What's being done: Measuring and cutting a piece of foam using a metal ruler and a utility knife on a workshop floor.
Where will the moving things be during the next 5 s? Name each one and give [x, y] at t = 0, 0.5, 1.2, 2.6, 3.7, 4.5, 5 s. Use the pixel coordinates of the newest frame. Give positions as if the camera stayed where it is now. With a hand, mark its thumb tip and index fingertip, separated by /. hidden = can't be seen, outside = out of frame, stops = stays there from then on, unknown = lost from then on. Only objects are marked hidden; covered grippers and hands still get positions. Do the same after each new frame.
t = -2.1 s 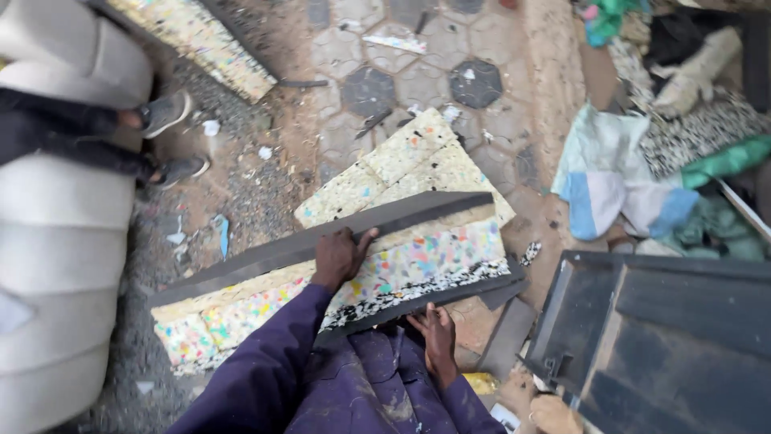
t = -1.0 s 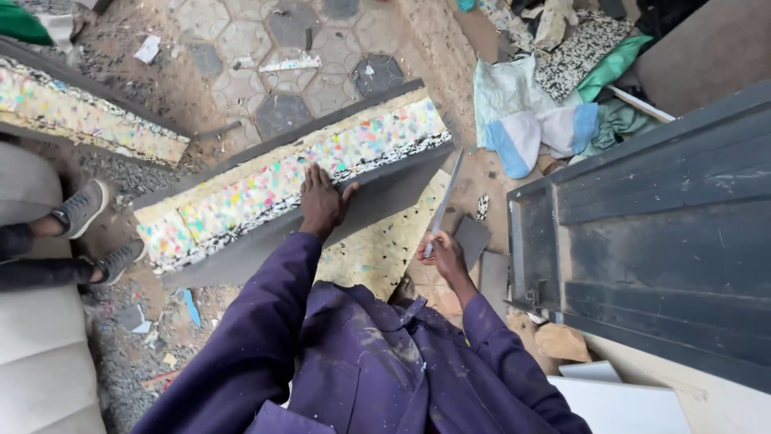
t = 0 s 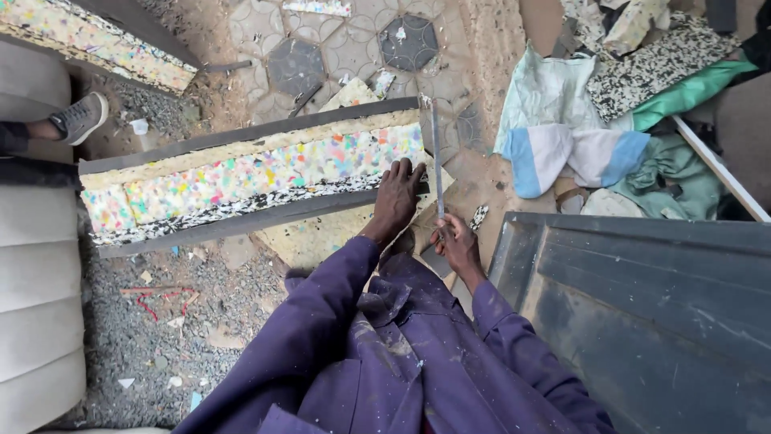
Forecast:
long thin metal cutting blade: [437, 166] [419, 164] [415, 199] [404, 181] [410, 176] [410, 185] [407, 171]
left hand: [417, 202]/[422, 170] [407, 176]/[408, 173] [407, 172]/[404, 168] [386, 159]/[381, 154] [390, 181]/[385, 182] [385, 199]/[377, 172] [385, 206]/[378, 166]
right hand: [439, 221]/[435, 222] [429, 216]/[423, 221] [420, 251]/[418, 257] [411, 234]/[407, 239] [417, 233]/[415, 242] [420, 237]/[414, 243] [416, 224]/[413, 231]

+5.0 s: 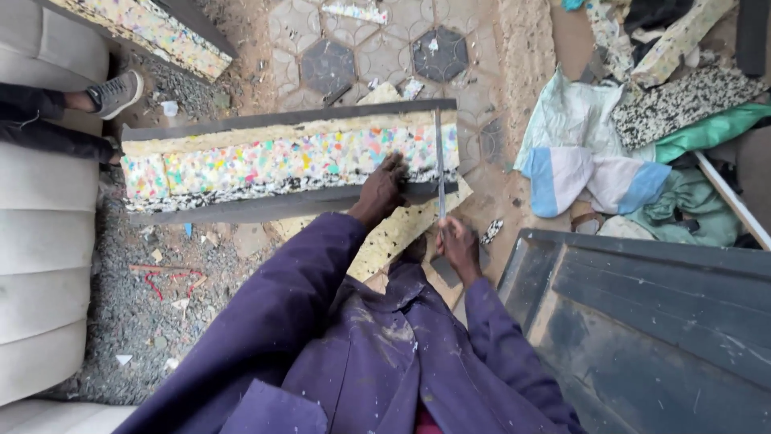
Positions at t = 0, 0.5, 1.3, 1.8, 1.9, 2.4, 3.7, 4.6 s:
long layered speckled foam block with grey sides: [292, 162] [289, 162] [290, 162] [290, 158] [288, 160] [285, 161] [309, 150] [330, 148]
long thin metal cutting blade: [440, 169] [440, 168] [433, 212] [433, 202] [436, 181] [437, 169] [425, 191] [421, 198]
left hand: [411, 202]/[408, 163] [407, 209]/[407, 162] [402, 211]/[407, 163] [400, 213]/[409, 162] [399, 212]/[408, 161] [394, 215]/[405, 163] [438, 187]/[438, 178] [433, 169]/[431, 169]
right hand: [444, 222]/[438, 229] [440, 221]/[433, 229] [433, 259]/[426, 267] [426, 252]/[421, 259] [430, 230]/[423, 239] [424, 217]/[418, 226] [395, 230]/[383, 236] [387, 234]/[372, 238]

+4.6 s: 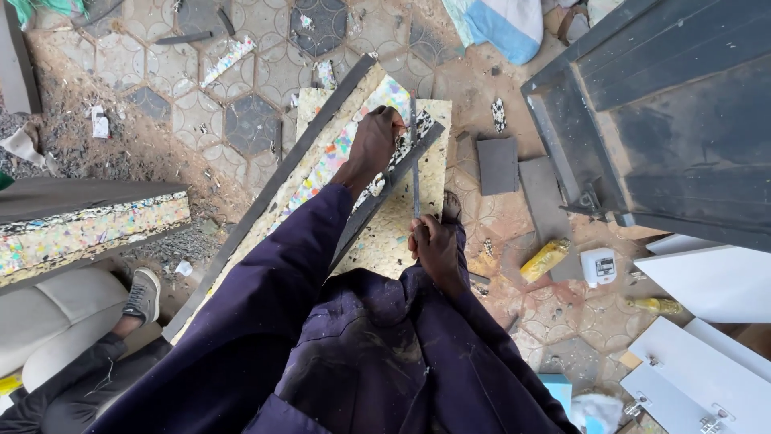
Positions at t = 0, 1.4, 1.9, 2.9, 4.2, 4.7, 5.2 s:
long layered speckled foam block with grey sides: [307, 195] [294, 201] [295, 198] [286, 208] stops
long thin metal cutting blade: [414, 163] [401, 149] [403, 115] [396, 146] [391, 140] [390, 158] [399, 189]
left hand: [401, 127]/[399, 129] [399, 133]/[397, 134] [394, 130]/[394, 132] [380, 127]/[380, 125] [389, 150]/[390, 154] [388, 147]/[388, 150] [382, 151]/[383, 152]
right hand: [417, 218]/[408, 232] [403, 207]/[402, 228] [406, 180]/[400, 199] [405, 208]/[402, 222] [397, 198]/[395, 213] [399, 219]/[402, 228] [409, 242]/[410, 256]

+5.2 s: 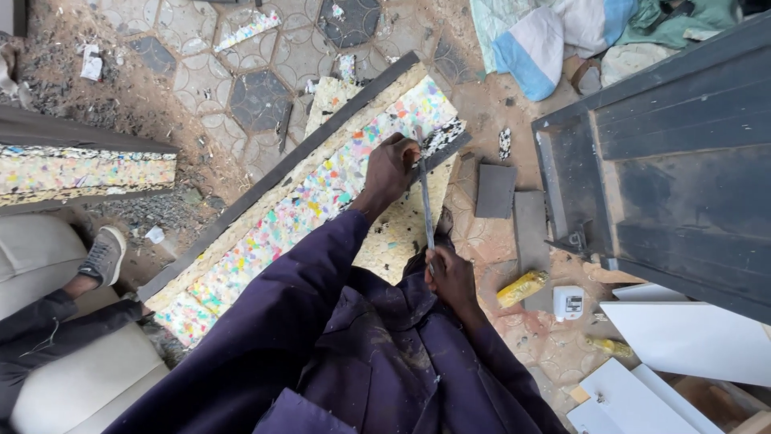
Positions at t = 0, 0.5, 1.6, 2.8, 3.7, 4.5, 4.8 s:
long layered speckled foam block with grey sides: [307, 199] [306, 202] [304, 200] [309, 209] [292, 227] [297, 214] [301, 215]
long thin metal cutting blade: [425, 195] [425, 200] [415, 165] [416, 145] [423, 179] [424, 180] [433, 200]
left hand: [415, 155]/[415, 156] [410, 153]/[413, 154] [404, 180]/[398, 164] [416, 161]/[412, 157] [418, 177]/[416, 157] [419, 162]/[412, 166] [419, 166]/[412, 170]
right hand: [426, 249]/[424, 263] [431, 253]/[432, 270] [432, 221]/[426, 234] [438, 199]/[434, 203] [445, 238]/[445, 236] [445, 228]/[444, 229] [453, 251]/[452, 253]

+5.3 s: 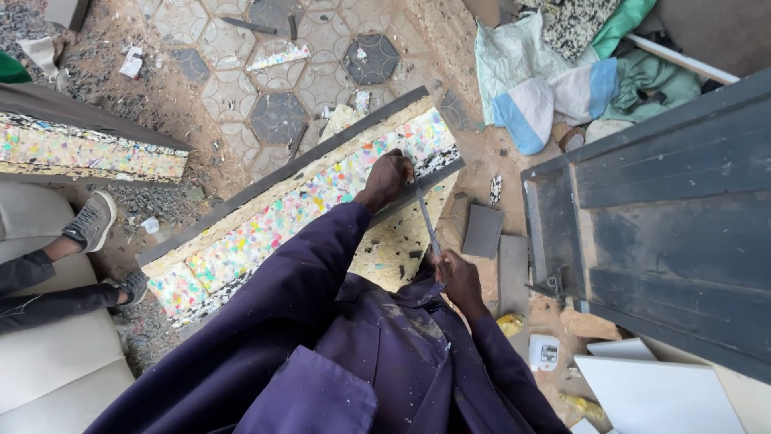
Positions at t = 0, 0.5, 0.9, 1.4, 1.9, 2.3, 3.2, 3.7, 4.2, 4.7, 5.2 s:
long layered speckled foam block with grey sides: [301, 207] [300, 209] [300, 206] [301, 208] [300, 208] [303, 209] [301, 197] [326, 189] stops
long thin metal cutting blade: [425, 215] [423, 212] [420, 206] [416, 217] [449, 166] [416, 176] [396, 199] [405, 193] [389, 207] [384, 209] [379, 205]
left hand: [414, 173]/[410, 177] [409, 167]/[409, 173] [414, 170]/[414, 171] [423, 169]/[420, 169] [390, 164]/[390, 155] [399, 186]/[397, 184] [319, 200]/[316, 203] [332, 219]/[316, 217] [336, 215]/[319, 214] [337, 212]/[322, 208] [337, 211]/[323, 208]
right hand: [434, 254]/[436, 256] [429, 249]/[428, 257] [429, 242]/[426, 249] [427, 261]/[428, 265] [432, 222]/[425, 228] [411, 224]/[406, 233] [374, 236]/[365, 243] [387, 226]/[383, 225] [361, 237]/[352, 241] [359, 234]/[348, 235] [351, 237]/[340, 240]

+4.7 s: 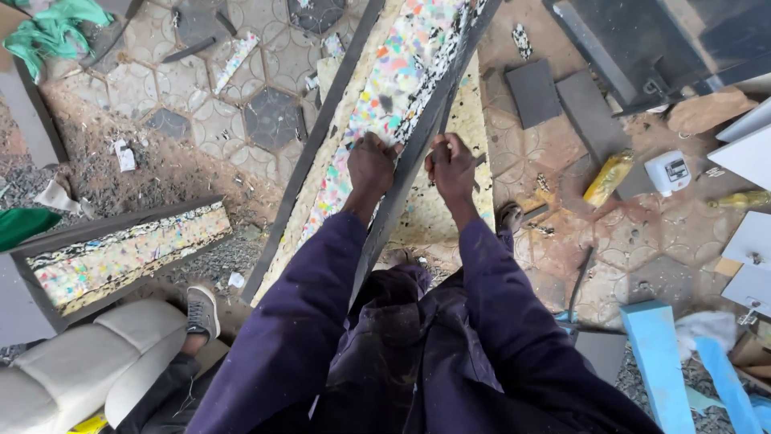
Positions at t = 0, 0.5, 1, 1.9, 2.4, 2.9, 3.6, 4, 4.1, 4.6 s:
long layered speckled foam block with grey sides: [367, 133] [370, 133] [365, 133] [360, 140] [356, 148] stops
long thin metal cutting blade: [449, 96] [443, 95] [430, 116] [406, 175] [422, 104] [419, 114] [416, 176] [410, 124] [414, 179] [411, 185]
left hand: [397, 142]/[380, 150] [396, 142]/[380, 150] [396, 142]/[378, 149] [398, 150]/[379, 146] [375, 190]/[358, 192] stops
right hand: [438, 141]/[427, 152] [433, 150]/[423, 162] [419, 168]/[409, 177] [395, 215]/[388, 224] [417, 166]/[408, 185] [413, 174]/[404, 194] [411, 218]/[405, 244] [411, 190]/[406, 213] [413, 220]/[407, 241] [413, 223]/[407, 245]

